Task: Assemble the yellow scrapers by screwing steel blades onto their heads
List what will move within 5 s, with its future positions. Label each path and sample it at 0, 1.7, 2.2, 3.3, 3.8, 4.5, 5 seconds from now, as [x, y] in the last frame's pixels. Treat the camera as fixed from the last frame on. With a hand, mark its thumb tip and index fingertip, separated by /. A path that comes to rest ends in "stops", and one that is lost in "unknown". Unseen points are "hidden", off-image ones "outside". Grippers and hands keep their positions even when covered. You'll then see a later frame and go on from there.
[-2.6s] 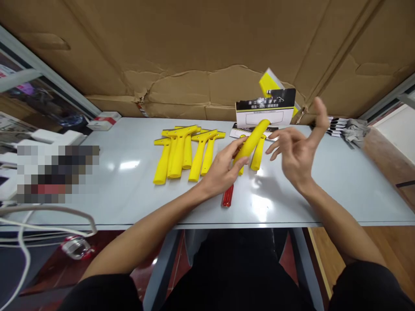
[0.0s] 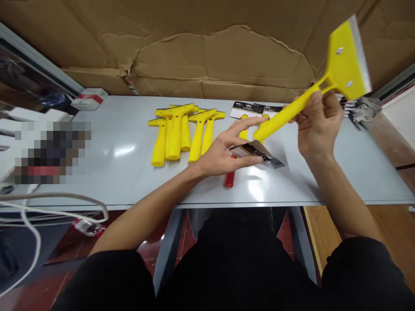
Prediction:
yellow scraper: [314, 93] [196, 129] [197, 128] hidden hidden hidden hidden
yellow scraper: [265, 119] [265, 119] [263, 128] hidden hidden [189, 85] [195, 103]
black and white card sleeve: [259, 155] [350, 97] hidden hidden hidden hidden hidden
black and white card sleeve: [271, 110] [271, 110] [271, 110] [237, 103] [246, 110] [274, 120] [341, 120]
left hand: [267, 162]/[266, 154] [195, 146]/[203, 137] [208, 142]/[203, 129] [240, 110]/[217, 84] [252, 119]/[239, 112] [173, 57]/[187, 81] [184, 68]/[194, 91]
right hand: [314, 88]/[304, 94] [366, 83]/[375, 85] [262, 130]/[267, 122] [256, 145]/[254, 134] [248, 143]/[267, 118] [274, 122]/[275, 115] [343, 109]/[346, 118]

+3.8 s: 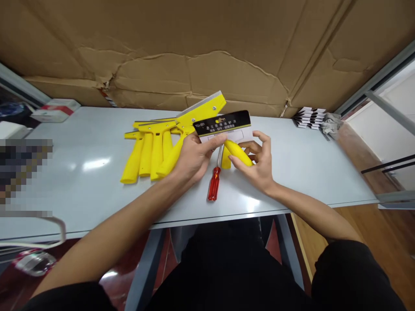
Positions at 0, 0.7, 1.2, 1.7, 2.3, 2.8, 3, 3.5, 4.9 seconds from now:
yellow scraper: [222, 136] [170, 107] [176, 122] [167, 147] hidden hidden hidden hidden hidden
yellow scraper: [226, 159] [226, 159] [226, 159] [226, 159] [239, 140] [223, 134] [218, 139] [207, 127] [219, 139]
black and white card sleeve: [224, 129] [248, 139] [311, 134] stops
black and white card sleeve: [229, 125] [229, 125] [229, 125] [229, 125] [235, 123] [224, 117] [218, 122] [221, 132] [239, 151]
left hand: [232, 136]/[220, 129] [155, 81]/[169, 100] [167, 89]/[178, 108] [186, 124]/[176, 122] [194, 116]/[185, 115] [218, 127]/[202, 109] [220, 129]/[209, 124] [233, 142]/[221, 134] [212, 114]/[225, 133]
right hand: [230, 156]/[248, 133] [253, 137]/[256, 130] [315, 123]/[318, 131] [313, 114]/[313, 115] [246, 149]/[246, 140] [244, 154]/[245, 146] [240, 158]/[239, 149] [235, 160]/[236, 149] [228, 164]/[230, 155]

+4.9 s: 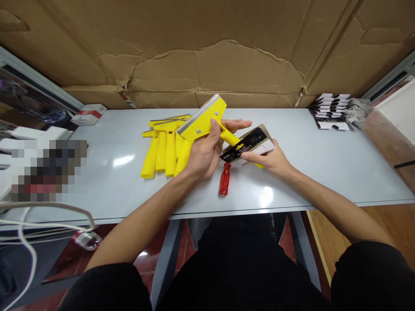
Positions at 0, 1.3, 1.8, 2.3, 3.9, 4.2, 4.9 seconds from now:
yellow scraper: [222, 131] [196, 118] [195, 122] [205, 128] [255, 154] stops
black and white card sleeve: [248, 145] [250, 144] [354, 120] hidden hidden hidden hidden
red-handled screwdriver: [225, 175] [225, 175] [225, 175] [225, 175] [234, 193] [302, 206] [262, 143]
yellow scraper: [150, 155] [150, 155] [150, 155] [150, 155] [168, 134] [170, 136] [187, 137]
yellow scraper: [161, 149] [161, 149] [161, 149] [161, 149] [178, 128] [179, 129] [197, 120]
yellow scraper: [171, 149] [171, 149] [171, 149] [171, 149] [188, 127] [190, 127] [207, 119]
yellow scraper: [179, 145] [179, 145] [179, 145] [179, 145] [197, 134] [199, 134] [213, 119]
yellow scraper: hidden hidden hidden hidden [206, 151] [208, 150] [225, 134]
yellow scraper: [209, 152] [209, 152] [209, 152] [209, 152] [209, 152] [209, 152] [231, 132]
left hand: [218, 106]/[233, 126] [174, 82]/[197, 111] [177, 87]/[197, 112] [195, 88]/[217, 113] [215, 144]/[191, 123] [222, 147]/[197, 125] [236, 125]/[217, 116]
right hand: [237, 159]/[239, 149] [243, 150]/[245, 141] [365, 101]/[354, 104] [317, 102]/[300, 112] [234, 196]/[227, 194] [279, 200]/[276, 199] [260, 147]/[262, 144]

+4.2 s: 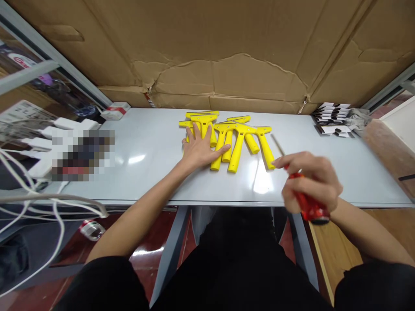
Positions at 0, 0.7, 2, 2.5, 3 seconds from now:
yellow scraper: [266, 147] [266, 147] [238, 154] [246, 157] [245, 163]
red-handled screwdriver: [300, 188] [267, 144] [295, 176] [291, 132] [289, 106]
yellow scraper: [188, 132] [201, 134] stops
yellow scraper: [196, 126] [211, 120] [212, 126] stops
yellow scraper: [204, 126] [219, 120] [218, 127] stops
yellow scraper: [212, 132] [224, 120] [225, 126] stops
yellow scraper: [219, 148] [234, 134] hidden [235, 131] [235, 131]
yellow scraper: [228, 143] [241, 131] hidden [243, 129] [243, 129]
left hand: [231, 145]/[209, 125] [245, 127]/[228, 119] [249, 144]/[245, 152] [247, 158]/[255, 150] [247, 167]/[253, 158]
right hand: [282, 185]/[280, 184] [265, 147]/[267, 145] [278, 171]/[276, 148] unknown

